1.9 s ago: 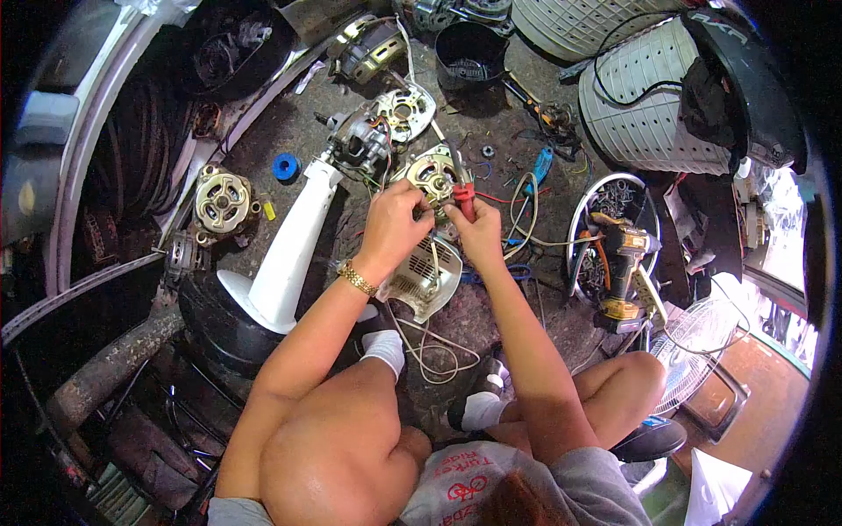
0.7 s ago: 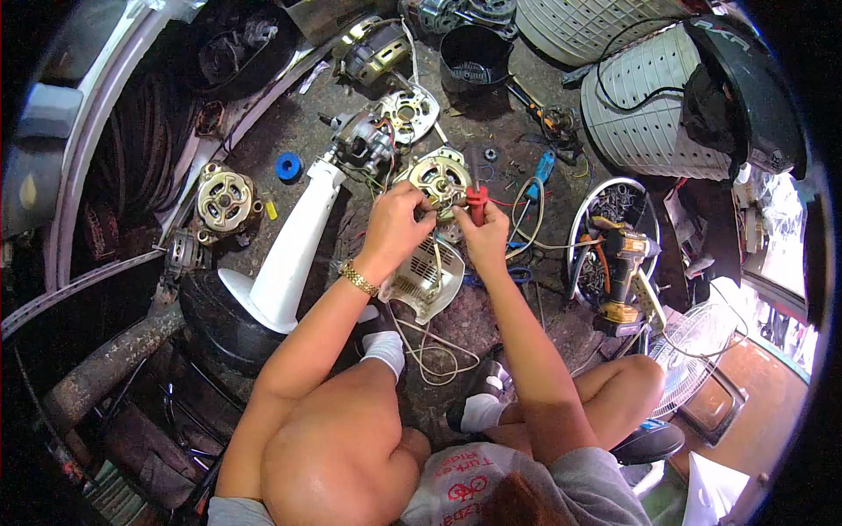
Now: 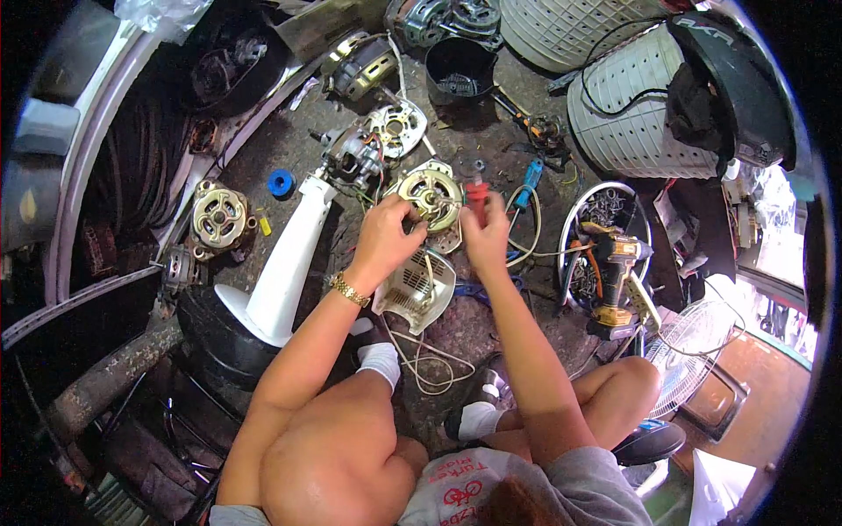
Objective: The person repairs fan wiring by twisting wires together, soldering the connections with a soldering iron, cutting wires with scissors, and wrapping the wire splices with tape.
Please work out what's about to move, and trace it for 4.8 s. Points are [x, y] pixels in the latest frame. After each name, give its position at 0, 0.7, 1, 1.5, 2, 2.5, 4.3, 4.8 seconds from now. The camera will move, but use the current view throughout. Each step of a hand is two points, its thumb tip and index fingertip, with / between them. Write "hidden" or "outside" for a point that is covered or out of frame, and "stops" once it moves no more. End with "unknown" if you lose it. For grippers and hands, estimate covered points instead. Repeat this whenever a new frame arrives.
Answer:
red-handled soldering iron: [478, 195] [517, 85] [517, 82] [501, 85] stops
left hand: [422, 226]/[412, 223] [418, 221]/[420, 203] stops
right hand: [461, 211]/[473, 195] [510, 90]/[516, 92] [520, 70]/[543, 76] [435, 222]/[437, 209] [464, 111]/[466, 101] [537, 85]/[529, 76] unknown

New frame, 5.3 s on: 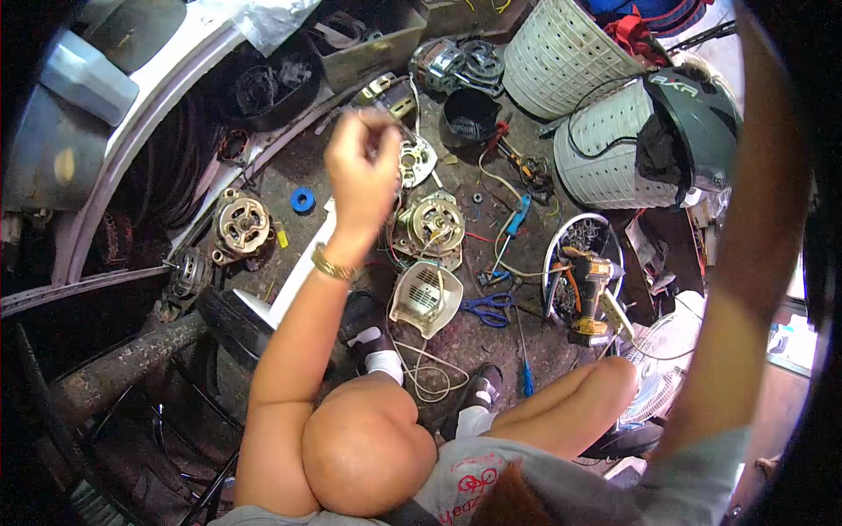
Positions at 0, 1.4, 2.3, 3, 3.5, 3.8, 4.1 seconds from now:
thin fan wires: [432, 234] [441, 242] [439, 245] [447, 247] stops
left hand: [396, 134]/[390, 127] [437, 245]/[436, 238] [442, 246]/[437, 239] stops

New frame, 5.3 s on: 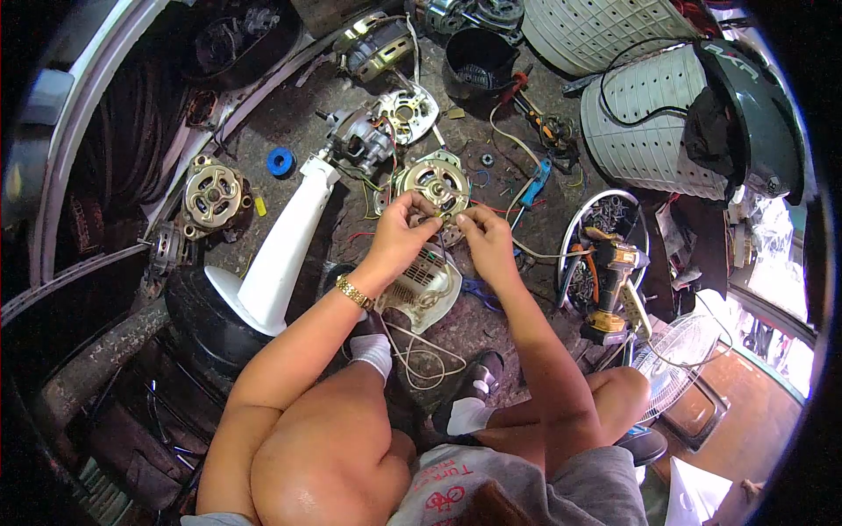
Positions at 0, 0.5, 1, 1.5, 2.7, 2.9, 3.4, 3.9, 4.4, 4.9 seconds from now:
red-handled soldering iron: [518, 80] [518, 80] [518, 80] [518, 80] [518, 80] [518, 80] [518, 80] [518, 80] [521, 81] [566, 153]
blue solder spool: [280, 162] [280, 162] [280, 162] [280, 162] [286, 143] [291, 155] [290, 118] [399, 198] [409, 197] [428, 204]
left hand: [439, 222]/[432, 214] [440, 225]/[431, 214] [437, 223]/[430, 210] [429, 224]/[424, 209] [300, 144]/[281, 135] [293, 163]/[289, 147] [276, 102]/[278, 98] [398, 171]/[397, 172] [424, 206]/[419, 198] [439, 210]/[434, 202]
right hand: [457, 221]/[459, 217] [449, 218]/[446, 217] [444, 219]/[443, 220] [446, 209]/[448, 211] [453, 205]/[456, 205] [458, 204]/[457, 204] [491, 206]/[485, 202] [588, 174]/[579, 179] [509, 75]/[518, 88] [545, 160]/[551, 169]

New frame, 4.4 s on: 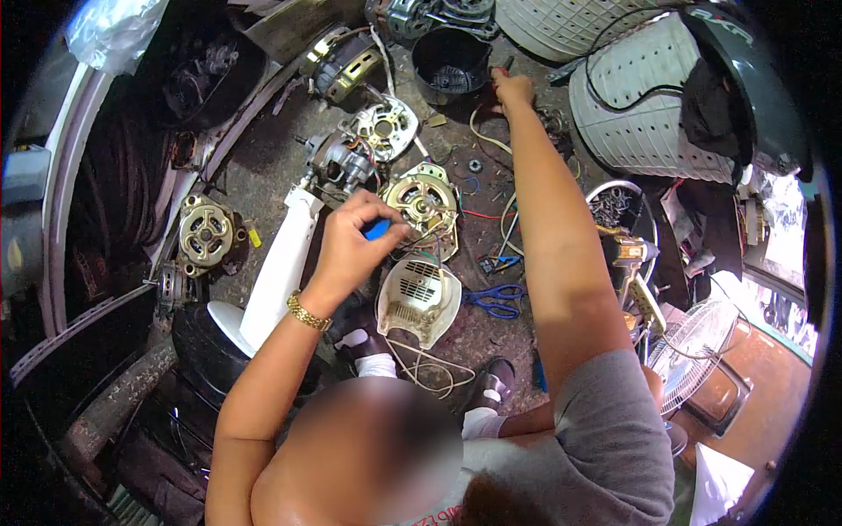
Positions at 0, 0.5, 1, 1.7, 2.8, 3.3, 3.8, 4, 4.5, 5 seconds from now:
red-handled soldering iron: [501, 76] [551, 154] [481, 216] [511, 247] stops
blue solder spool: [378, 230] [400, 232] [412, 236] [420, 231] stops
thin fan wires: [421, 235] [431, 230] [449, 237] stops
left hand: [403, 231]/[396, 223] [421, 231]/[415, 223] [434, 234]/[431, 222] [426, 227]/[426, 221] [426, 228]/[424, 221] unknown
right hand: [488, 72]/[500, 84] [529, 163]/[539, 171] [454, 229]/[458, 232] [518, 258]/[520, 245] [516, 258]/[518, 244] stops

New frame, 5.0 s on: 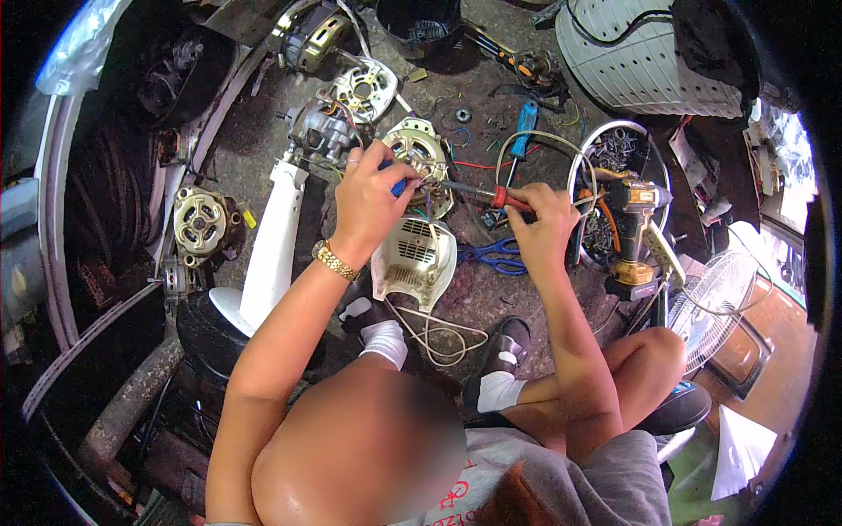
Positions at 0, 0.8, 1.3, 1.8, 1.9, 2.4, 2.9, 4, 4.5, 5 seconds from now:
red-handled soldering iron: [500, 197] [499, 197] [500, 197] [500, 196] [500, 196] [502, 199] [534, 87] [527, 191] [508, 212] [465, 160]
blue solder spool: [399, 187] [399, 188] [400, 188] [383, 179] [370, 174] [267, 136] [250, 166] [251, 187] stops
left hand: [413, 184]/[411, 176] [413, 183]/[412, 177] [414, 182]/[413, 178] [400, 177]/[398, 169] [389, 170]/[385, 162] [285, 119]/[284, 119] [262, 161]/[252, 159] [421, 200]/[415, 171] [415, 195]/[405, 184] [424, 195]/[407, 193]
right hand: [511, 211]/[513, 194] [510, 209]/[512, 194] [511, 210]/[512, 195] [511, 210]/[513, 195] [511, 210]/[512, 194] [512, 213]/[513, 198] [550, 113]/[552, 93] [552, 216]/[550, 192] [529, 234]/[529, 209] [437, 192]/[443, 186]

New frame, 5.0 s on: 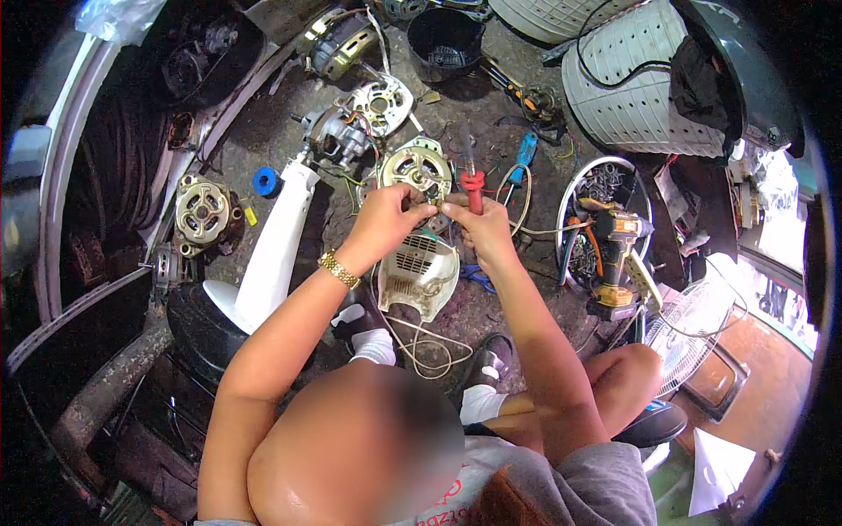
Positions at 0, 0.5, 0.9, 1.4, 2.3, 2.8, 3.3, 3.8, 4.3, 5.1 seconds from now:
red-handled soldering iron: [472, 181] [509, 192] [507, 222] [502, 221] [496, 215] [493, 211] [490, 208] [509, 208] [540, 172] [554, 187]
thin fan wires: [438, 206] [430, 204] [434, 201] [436, 202] [433, 201] [434, 198] [434, 200] [434, 202] [428, 204] [404, 206]
right hand: [445, 207]/[449, 203] [509, 209]/[512, 209] [524, 237]/[523, 223] [518, 236]/[518, 222] [516, 230]/[509, 217] [516, 225]/[508, 212] [515, 224]/[504, 208] [525, 225]/[527, 208] [546, 191]/[548, 179] [525, 188]/[522, 191]

